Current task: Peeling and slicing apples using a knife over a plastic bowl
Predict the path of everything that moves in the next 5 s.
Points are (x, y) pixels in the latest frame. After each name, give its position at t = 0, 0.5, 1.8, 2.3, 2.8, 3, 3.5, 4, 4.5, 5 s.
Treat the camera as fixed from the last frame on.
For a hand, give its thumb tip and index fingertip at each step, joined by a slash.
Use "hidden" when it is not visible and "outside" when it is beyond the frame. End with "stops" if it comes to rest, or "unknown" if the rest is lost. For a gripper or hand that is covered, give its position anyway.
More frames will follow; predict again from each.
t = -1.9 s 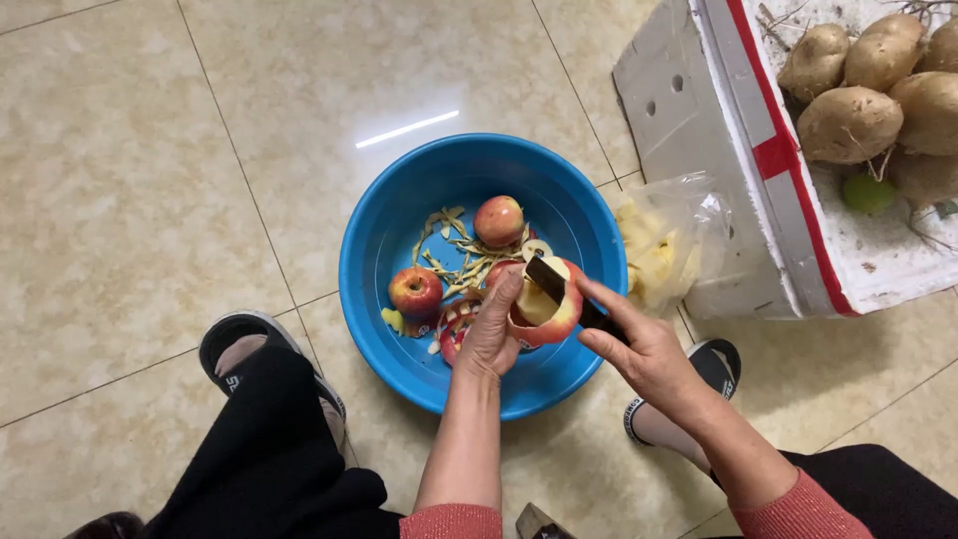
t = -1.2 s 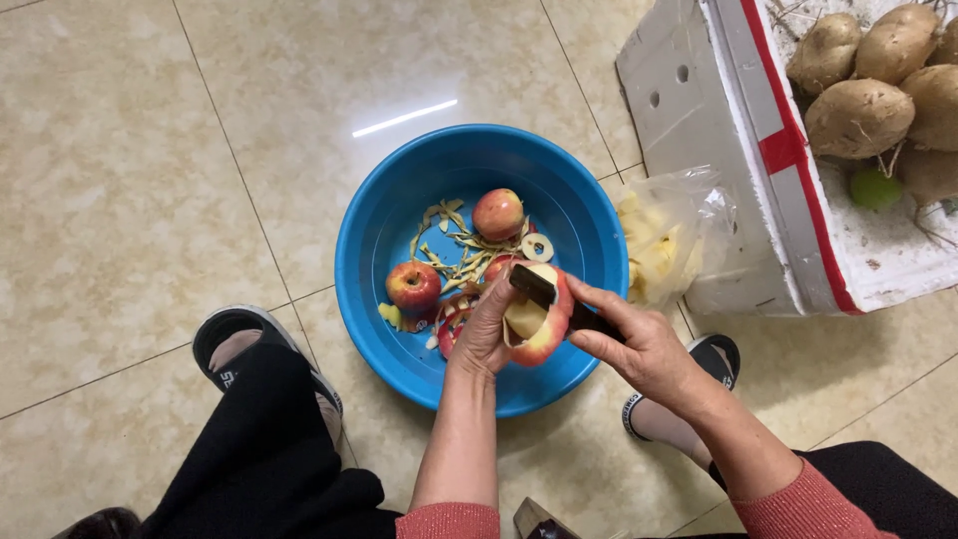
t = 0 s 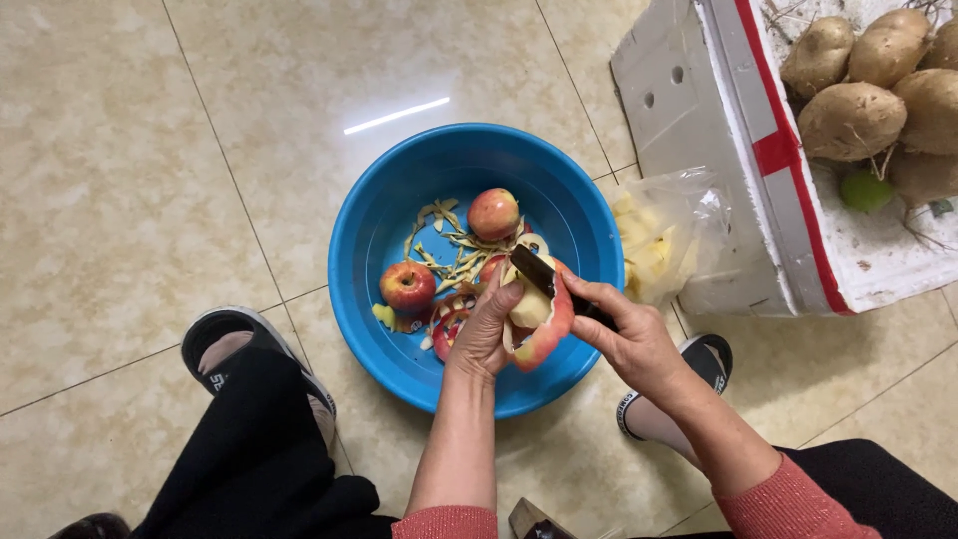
peeled apple: (533, 293) (533, 307) (535, 301) (533, 315) (542, 287) (541, 288) (536, 298) (535, 309) (547, 282) (541, 293)
left hand: (521, 284)/(519, 250) (514, 300)/(528, 256) (520, 306)/(527, 262) (506, 336)/(534, 278) (523, 308)/(537, 283) (527, 305)/(533, 272) (519, 312)/(529, 254) (507, 339)/(529, 266) (525, 304)/(527, 251) (519, 320)/(519, 258)
right hand: (565, 322)/(562, 279) (580, 332)/(565, 277) (580, 318)/(570, 274) (578, 335)/(562, 281) (565, 339)/(577, 267) (565, 330)/(570, 271) (573, 329)/(570, 280) (588, 327)/(570, 281) (569, 333)/(575, 259) (587, 332)/(581, 269)

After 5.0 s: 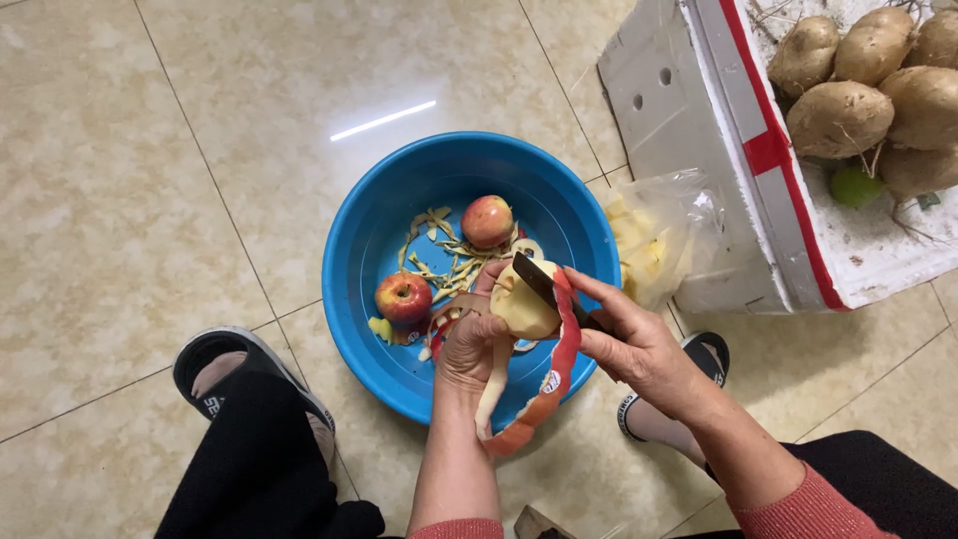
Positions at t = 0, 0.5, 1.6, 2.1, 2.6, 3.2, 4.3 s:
peeled apple: (528, 298) (524, 310) (542, 288) (532, 300) (542, 280) (540, 282) (534, 285)
left hand: (507, 326)/(505, 263) (494, 345)/(514, 259) (525, 322)/(520, 256) (504, 334)/(515, 253) (508, 309)/(524, 256) (518, 294)/(520, 252) (522, 297)/(516, 251)
right hand: (576, 335)/(568, 273) (582, 329)/(563, 279) (584, 333)/(584, 265) (584, 337)/(571, 276) (576, 335)/(575, 280) (565, 338)/(567, 269) (556, 335)/(565, 271)

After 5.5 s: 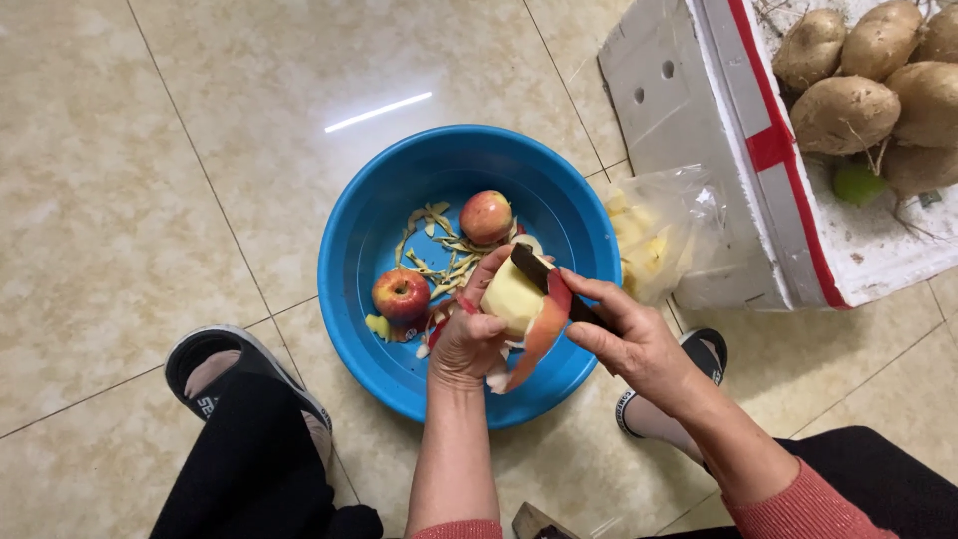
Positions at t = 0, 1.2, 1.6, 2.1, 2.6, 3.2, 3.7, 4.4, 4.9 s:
peeled apple: (521, 296) (526, 279) (518, 282) (532, 280) (531, 277) (527, 277) (529, 280) (526, 286) (508, 289)
left hand: (502, 332)/(510, 249) (519, 295)/(506, 236) (507, 300)/(497, 238) (528, 301)/(518, 237) (522, 295)/(508, 236) (519, 311)/(495, 235) (523, 297)/(513, 234) (515, 323)/(503, 242) (482, 325)/(489, 244)
right hand: (573, 331)/(566, 274) (565, 313)/(561, 264) (564, 315)/(556, 259) (563, 340)/(571, 266) (559, 329)/(560, 267) (567, 317)/(552, 260) (567, 334)/(567, 260) (574, 301)/(555, 264) (580, 304)/(550, 271)

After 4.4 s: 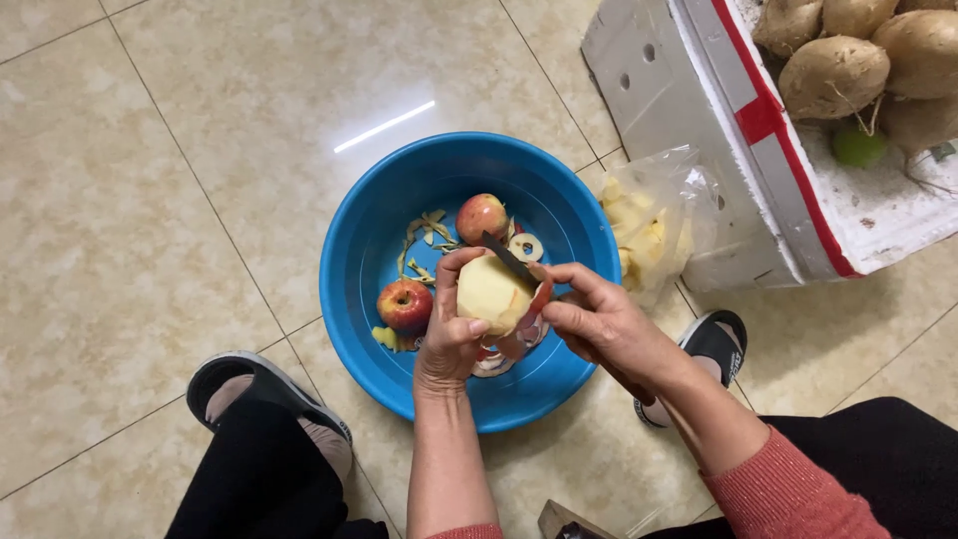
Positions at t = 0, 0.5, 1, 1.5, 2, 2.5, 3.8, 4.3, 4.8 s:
knife with wooden handle: (548, 296) (557, 320) (562, 279) (534, 313) (532, 318) (519, 305) (538, 319) (537, 316) (544, 279)
peeled apple: (497, 293) (482, 298) (472, 278) (477, 271) (476, 269) (476, 275) (482, 271) (483, 276) (489, 280)
left hand: (484, 331)/(474, 251) (457, 336)/(462, 253) (442, 295)/(452, 247) (455, 264)/(450, 244) (449, 278)/(449, 244) (441, 283)/(459, 252) (432, 273)/(475, 248) (433, 266)/(468, 254) (438, 271)/(477, 259)
right hand: (546, 304)/(529, 268) (551, 308)/(525, 275) (549, 295)/(544, 247) (518, 341)/(524, 265) (520, 347)/(530, 273) (500, 336)/(508, 253) (524, 352)/(533, 276) (518, 341)/(518, 270) (535, 269)/(527, 224)

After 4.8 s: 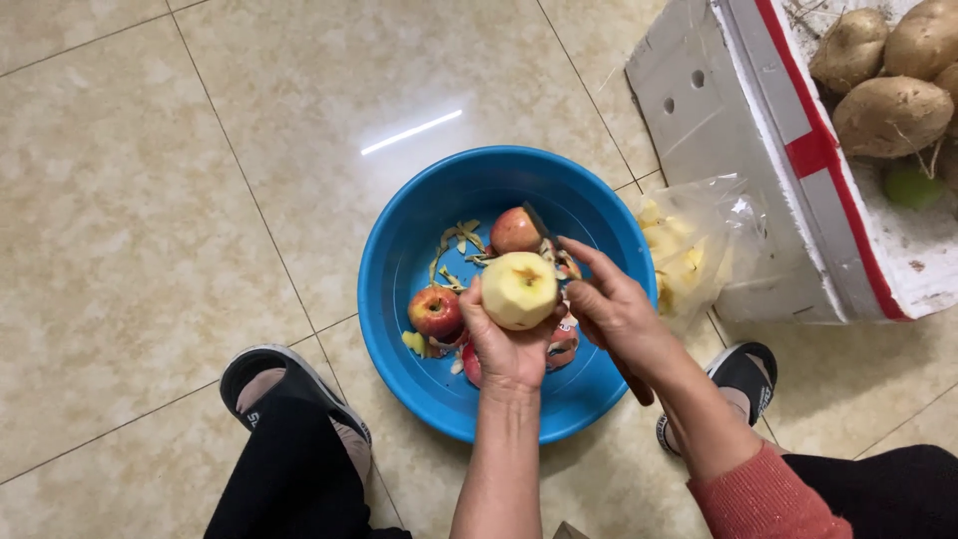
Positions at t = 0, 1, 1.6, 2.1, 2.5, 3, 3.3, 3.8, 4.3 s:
knife with wooden handle: (578, 292) (570, 331) (564, 326) (604, 277) (590, 292) (641, 340) (649, 335) (560, 330) (563, 334)
peeled apple: (519, 290) (503, 285) (518, 279) (506, 306) (551, 343) (498, 303) (529, 295) (539, 296) (537, 296)
left hand: (471, 278)/(508, 268) (458, 268)/(502, 268) (466, 264)/(514, 267) (459, 278)/(512, 278) (515, 305)/(567, 288) (457, 291)/(507, 275) (490, 282)/(534, 261) (502, 268)/(532, 283) (498, 267)/(526, 281)
right hand: (570, 282)/(563, 238) (560, 371)/(569, 284) (559, 357)/(567, 285) (590, 321)/(612, 228) (598, 338)/(608, 246) (643, 377)/(645, 283) (647, 337)/(646, 287) (569, 331)/(566, 276) (563, 329)/(569, 277)

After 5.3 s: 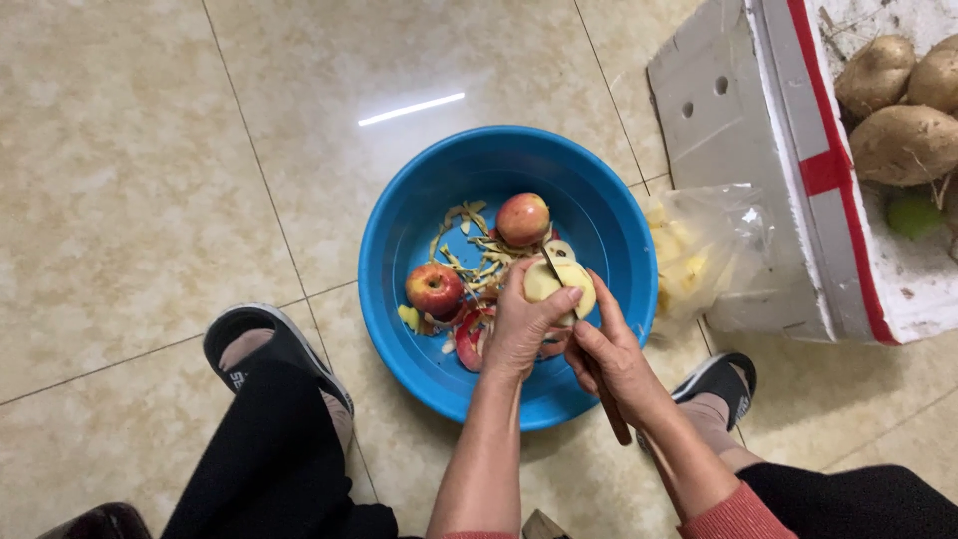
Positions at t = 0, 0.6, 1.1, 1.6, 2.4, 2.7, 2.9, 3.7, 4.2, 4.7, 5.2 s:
knife with wooden handle: (581, 332) (577, 335) (578, 334) (586, 332) (596, 321) (588, 324) (588, 341) (608, 329) (625, 377) (634, 390) (640, 382)
peeled apple: (558, 290) (561, 298) (561, 298) (569, 297) (524, 297) (482, 286) (486, 288) (572, 281) (585, 326) (614, 345) (598, 327)
peeled apple half: hidden hidden hidden hidden (602, 273) (574, 283) (570, 308) (574, 347) stops
left hand: (581, 290)/(547, 260) (568, 289)/(550, 267) (570, 283)/(550, 265) (584, 288)/(553, 259) (526, 289)/(537, 250) (450, 269)/(467, 246) (435, 270)/(483, 250) (532, 247)/(555, 250) (583, 324)/(569, 292) (606, 343)/(592, 315) (583, 321)/(583, 292)
right hand: (580, 319)/(591, 270) (580, 325)/(595, 273) (582, 323)/(592, 271) (591, 320)/(595, 273) (617, 298)/(589, 296) (597, 291)/(582, 321) (600, 306)/(581, 335) (615, 336)/(615, 259) (633, 383)/(630, 300) (645, 390)/(641, 307) (653, 372)/(640, 301)

